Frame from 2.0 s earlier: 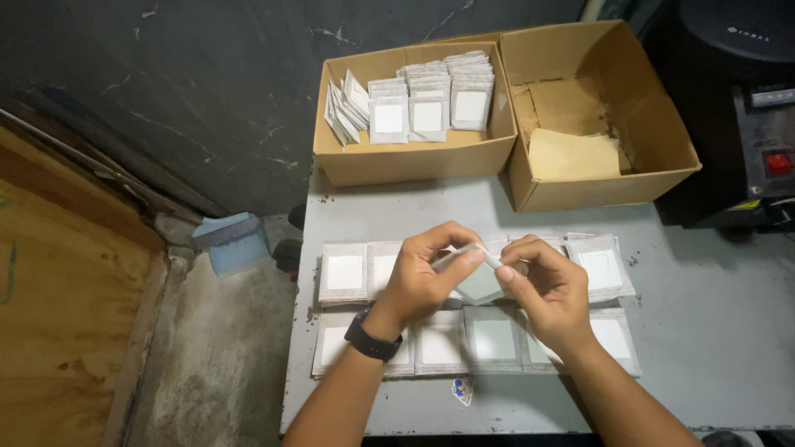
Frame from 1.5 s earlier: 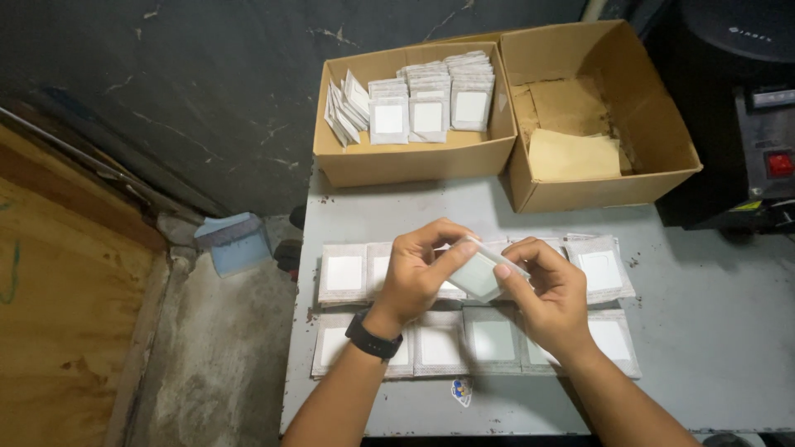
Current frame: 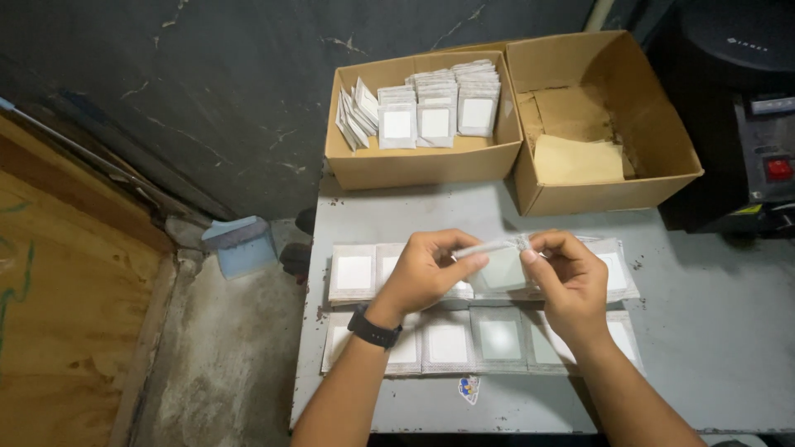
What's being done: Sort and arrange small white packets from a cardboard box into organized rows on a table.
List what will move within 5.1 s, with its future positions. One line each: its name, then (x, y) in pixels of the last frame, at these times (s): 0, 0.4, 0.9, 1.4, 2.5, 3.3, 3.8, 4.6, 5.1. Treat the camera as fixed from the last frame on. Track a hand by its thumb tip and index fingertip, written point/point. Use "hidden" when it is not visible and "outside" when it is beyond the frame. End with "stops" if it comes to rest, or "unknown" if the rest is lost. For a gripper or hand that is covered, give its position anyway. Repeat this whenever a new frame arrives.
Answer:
small white packet: (497, 264) (484, 275) (479, 270) (475, 266) (510, 230) (505, 232) (505, 225) (501, 239) (495, 247)
left hand: (483, 260)/(489, 251) (490, 259)/(490, 253) (482, 250)/(483, 246) (474, 243)/(477, 241) (497, 249)/(487, 245) (469, 233)/(473, 236) (491, 253)/(491, 252) (480, 240)/(479, 273) (475, 237)/(476, 268)
right hand: (526, 255)/(527, 255) (503, 267)/(502, 264) (500, 269)/(500, 266) (505, 266)/(505, 265) (512, 253)/(508, 264) (492, 264)/(495, 285) (495, 264)/(493, 276) (491, 271)/(492, 295) (514, 260)/(497, 288)

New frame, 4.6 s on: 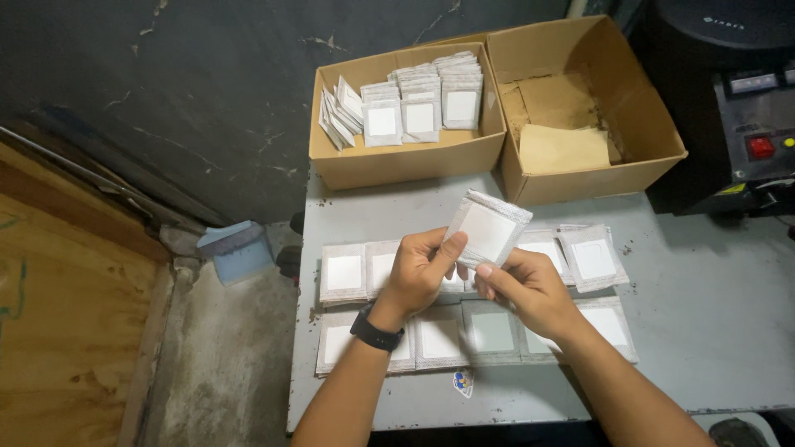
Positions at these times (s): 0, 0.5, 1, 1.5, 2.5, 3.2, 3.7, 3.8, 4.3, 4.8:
small white packet: (486, 232) (481, 240) (479, 242) (502, 269) (601, 325) (599, 326) (614, 326) stops
left hand: (464, 235)/(466, 268) (459, 232)/(462, 263) (452, 232)/(454, 264) (485, 258)/(480, 278) (471, 248)/(464, 268) (455, 238)/(449, 259) (357, 196)/(362, 186) (333, 191)/(340, 184) (289, 191)/(292, 184) (288, 193)/(290, 186)
right hand: (478, 266)/(480, 289) (500, 253)/(484, 282) (508, 243)/(489, 268) (509, 259)/(499, 242) (616, 356)/(620, 351) (594, 367)/(609, 367) (652, 341)/(652, 348) (641, 313)/(642, 331) (424, 113)/(420, 103) (402, 140)/(398, 102)

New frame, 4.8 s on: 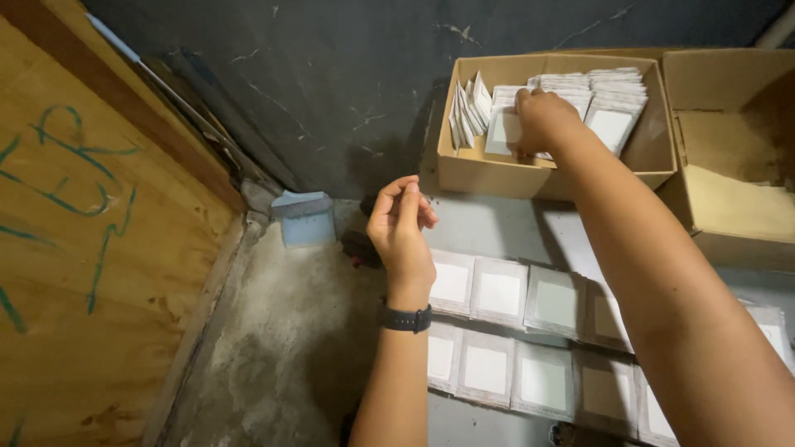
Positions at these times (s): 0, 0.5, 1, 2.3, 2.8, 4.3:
small white packet: (504, 132) (503, 134) (513, 98) (630, 299) (633, 307) (629, 324)
left hand: (412, 188)/(414, 182) (416, 190)/(420, 184) (457, 193)/(453, 180) (610, 317)/(584, 323) (617, 334)/(597, 344) (607, 316)/(592, 326)
right hand: (518, 150)/(526, 110) (515, 158)/(526, 108) (515, 116)/(519, 94) (620, 343)/(616, 328) (646, 334)/(608, 333) (664, 322)/(633, 336)

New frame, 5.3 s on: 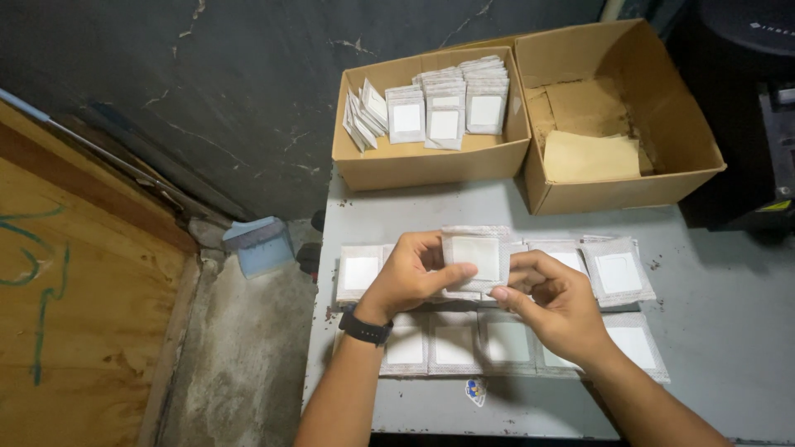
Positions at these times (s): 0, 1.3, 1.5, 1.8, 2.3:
small white packet: (475, 261) (488, 268) (481, 274) (423, 245) (326, 340)
left hand: (476, 268)/(474, 256) (469, 281)/(472, 273) (464, 273)/(462, 268) (402, 243)/(402, 243) (306, 320)/(315, 321)
right hand: (498, 293)/(496, 269) (513, 275)/(503, 282) (509, 281)/(503, 288) (492, 293)/(488, 299) (486, 298)/(489, 305)

